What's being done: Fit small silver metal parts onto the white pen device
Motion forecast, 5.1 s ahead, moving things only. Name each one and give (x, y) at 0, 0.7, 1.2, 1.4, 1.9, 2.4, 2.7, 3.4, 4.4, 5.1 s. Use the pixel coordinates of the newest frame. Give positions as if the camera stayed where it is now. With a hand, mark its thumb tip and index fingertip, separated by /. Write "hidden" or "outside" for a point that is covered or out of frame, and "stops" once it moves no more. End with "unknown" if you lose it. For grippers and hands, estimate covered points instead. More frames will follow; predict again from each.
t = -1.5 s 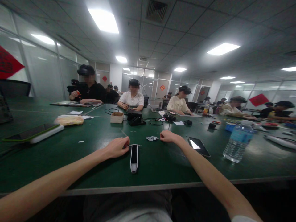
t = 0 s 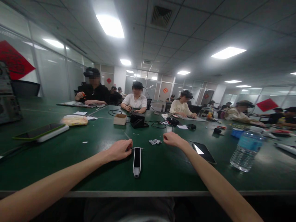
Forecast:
small silver metal part: (164, 141) (147, 147) (145, 147) (144, 148) (143, 148) stops
right hand: (165, 140)/(165, 141) (147, 147)/(147, 149) (146, 146)/(146, 148) (145, 147)/(145, 149) (144, 147)/(144, 150) (143, 148)/(144, 150) (143, 149)/(143, 150) (144, 150)/(142, 150) stops

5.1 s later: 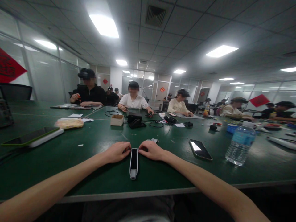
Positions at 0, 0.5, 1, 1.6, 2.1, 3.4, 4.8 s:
right hand: (139, 152)/(139, 151) (140, 151)/(140, 148) (159, 141)/(153, 138) (156, 141)/(150, 141) (159, 137)/(153, 136) (156, 140)/(156, 140) (160, 138)/(159, 139)

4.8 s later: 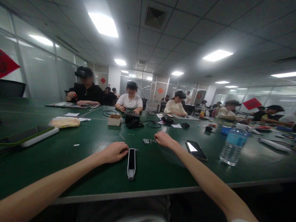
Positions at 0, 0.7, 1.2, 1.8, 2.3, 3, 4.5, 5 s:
right hand: (157, 139)/(156, 140) (153, 140)/(154, 141) (152, 140)/(154, 141) (154, 140)/(155, 142) (153, 140)/(154, 142) (154, 147)/(156, 148) (140, 152)/(138, 150) (139, 152)/(137, 149)

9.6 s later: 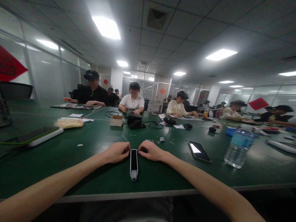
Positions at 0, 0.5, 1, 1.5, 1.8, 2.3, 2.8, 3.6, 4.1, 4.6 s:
left hand: (128, 152)/(129, 152) (128, 152)/(129, 152) (128, 152)/(128, 153) (128, 152)/(129, 153) (129, 152)/(129, 152) (129, 152)/(129, 152) (129, 152)/(129, 153) (129, 149)/(129, 148) (133, 153)/(135, 150) (134, 153)/(135, 150)
right hand: (140, 153)/(139, 152) (139, 153)/(139, 152) (147, 141)/(147, 141) (154, 142)/(152, 142) (155, 141)/(153, 142) (156, 142)/(154, 142) (155, 142)/(155, 143) (150, 140)/(150, 140) (137, 150)/(136, 152) (137, 151)/(136, 153)

